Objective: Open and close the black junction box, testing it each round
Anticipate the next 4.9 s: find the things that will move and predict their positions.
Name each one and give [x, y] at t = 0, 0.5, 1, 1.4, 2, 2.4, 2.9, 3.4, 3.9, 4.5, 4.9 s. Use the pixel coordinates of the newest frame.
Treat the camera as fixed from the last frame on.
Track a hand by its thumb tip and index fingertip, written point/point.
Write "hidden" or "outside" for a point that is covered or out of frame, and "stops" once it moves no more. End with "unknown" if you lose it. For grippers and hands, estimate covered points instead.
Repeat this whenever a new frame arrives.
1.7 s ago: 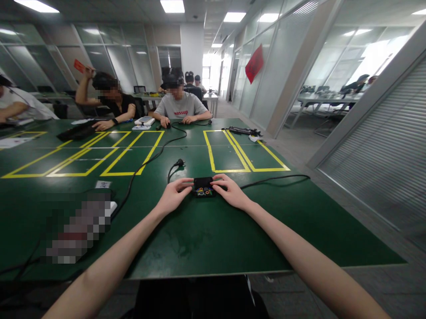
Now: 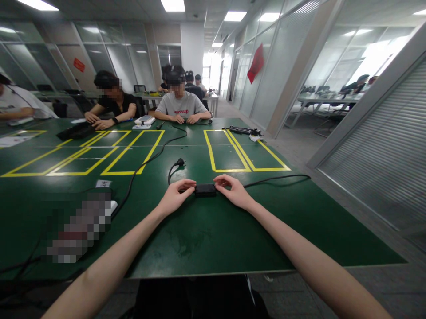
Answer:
black junction box with circuit board and cords: [206, 192] [205, 192] [205, 192] [205, 194] [206, 199] [209, 201] [209, 202] [210, 202] [210, 203] [209, 201] [206, 197]
black junction box lid: [206, 188] [205, 188] [205, 188] [205, 190] [206, 196] [209, 198] [209, 199] [210, 199] [210, 201] [209, 198] [206, 194]
left hand: [196, 189]/[197, 185] [196, 191]/[198, 187] [195, 195]/[198, 185] [197, 199]/[200, 188] [202, 206]/[204, 194] [206, 206]/[204, 201] [206, 207]/[206, 200] [208, 208]/[204, 202] [208, 209]/[205, 203] [208, 200]/[207, 197] [206, 202]/[202, 197]
right hand: [215, 185]/[212, 183] [212, 193]/[209, 184] [213, 193]/[209, 185] [213, 196]/[210, 188] [207, 201]/[206, 196] [207, 208]/[206, 201] [206, 208]/[207, 201] [211, 208]/[214, 204] [210, 209]/[212, 205] [211, 205]/[203, 193] [209, 200]/[205, 194]

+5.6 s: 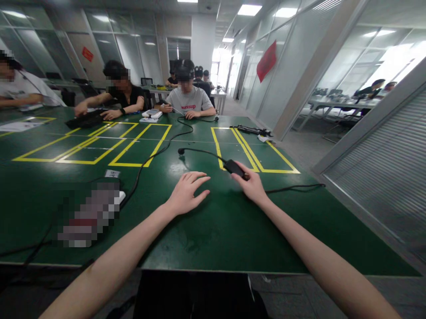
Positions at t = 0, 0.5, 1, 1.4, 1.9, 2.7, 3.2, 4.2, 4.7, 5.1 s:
black junction box with circuit board and cords: [234, 168] [268, 164] [271, 164] [285, 161] [283, 163] [281, 167] [280, 167] [279, 167] [283, 165] [257, 176]
black junction box lid: [234, 167] [268, 162] [271, 162] [285, 159] hidden hidden hidden hidden hidden hidden
left hand: [208, 191]/[211, 180] [209, 197]/[212, 194] [207, 197]/[211, 195] [207, 197]/[210, 195] [208, 198]/[211, 196] stops
right hand: [232, 174]/[232, 163] [262, 166]/[267, 161] [267, 165]/[271, 161] [279, 162]/[285, 160] unknown

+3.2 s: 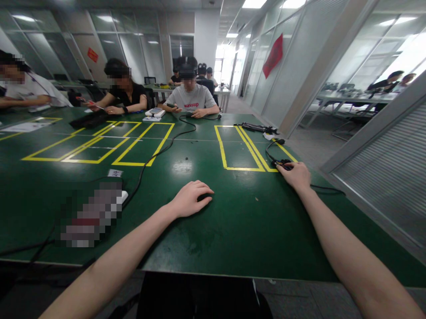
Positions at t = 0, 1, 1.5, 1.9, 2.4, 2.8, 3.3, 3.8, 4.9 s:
black junction box with circuit board and cords: [286, 166] [285, 166] [290, 164] [262, 176] [218, 195] [210, 205] [209, 199] stops
left hand: [211, 199]/[214, 197] [211, 198]/[213, 198] [211, 199]/[213, 198] [211, 199]/[213, 198] [216, 205]/[215, 191] [215, 218]/[210, 199] [213, 207]/[208, 198] [214, 207]/[207, 199] [205, 211]/[206, 195]

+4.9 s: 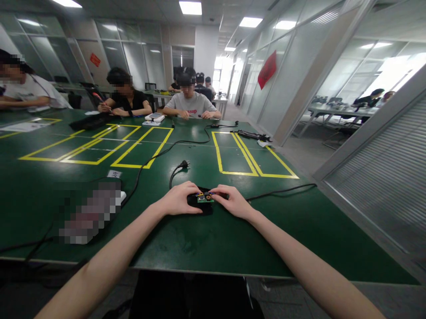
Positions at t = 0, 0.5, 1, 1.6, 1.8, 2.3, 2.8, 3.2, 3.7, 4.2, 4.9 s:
left hand: [201, 213]/[202, 198] [205, 208]/[206, 192] [204, 199]/[205, 190] [196, 207]/[196, 205] [197, 203]/[196, 203] [196, 202]/[194, 201] [192, 199]/[193, 200] [193, 200]/[193, 203] [194, 201]/[190, 202] [198, 199]/[192, 204] [195, 189]/[196, 185]
right hand: [210, 196]/[206, 197] [208, 198]/[206, 198] [208, 193]/[205, 191] [209, 202]/[210, 205] [209, 200]/[210, 202] [208, 202]/[204, 202] [207, 201]/[205, 201] [211, 200]/[206, 202] [210, 202]/[206, 206] [211, 200]/[216, 204] [211, 191]/[212, 192]

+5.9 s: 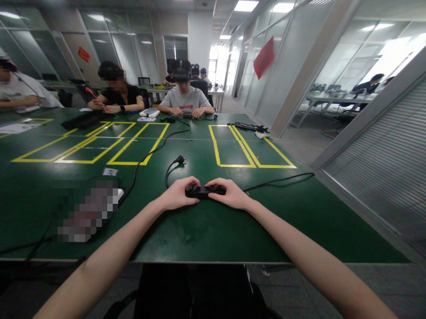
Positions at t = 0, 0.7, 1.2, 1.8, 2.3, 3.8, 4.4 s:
black junction box with circuit board and cords: [204, 193] [205, 192] [208, 195] [208, 196] [212, 195] [206, 195] [207, 196]
black junction box lid: [204, 190] [205, 190] [208, 193] [208, 194] [213, 193] [206, 192] [208, 192]
left hand: [197, 201]/[199, 190] [203, 197]/[201, 192] [208, 201]/[204, 195] [211, 204]/[204, 197] [213, 202]/[210, 193] [207, 202]/[199, 195] [205, 200]/[204, 193]
right hand: [209, 195]/[204, 189] [204, 199]/[201, 192] [202, 201]/[206, 195] [204, 198]/[210, 195] [202, 199]/[213, 196] [204, 202]/[211, 198] [206, 202]/[205, 195]

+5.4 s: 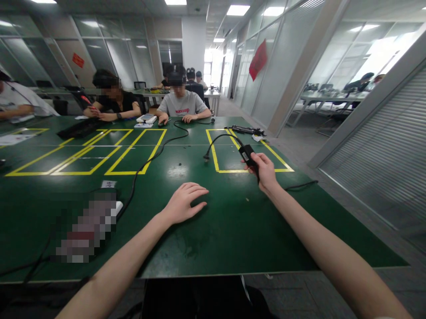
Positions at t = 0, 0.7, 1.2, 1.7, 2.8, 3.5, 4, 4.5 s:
black junction box with circuit board and cords: [249, 157] [266, 170] [270, 168] [271, 167] [276, 167] [222, 199] [212, 201] [211, 198]
black junction box lid: [249, 156] [266, 168] [270, 166] [271, 165] hidden hidden [207, 191] [206, 188]
left hand: [205, 203]/[211, 194] [206, 206]/[208, 201] [206, 206]/[208, 202] [204, 206]/[207, 202] [206, 207]/[207, 204] [209, 210]/[211, 195] [208, 213]/[206, 197] [207, 215]/[206, 193]
right hand: [250, 152]/[253, 159] [259, 171]/[260, 168] [264, 170]/[265, 166] [266, 169]/[266, 164] [268, 164]/[273, 163] [219, 205]/[213, 196] [211, 206]/[208, 198] [209, 201]/[209, 195]

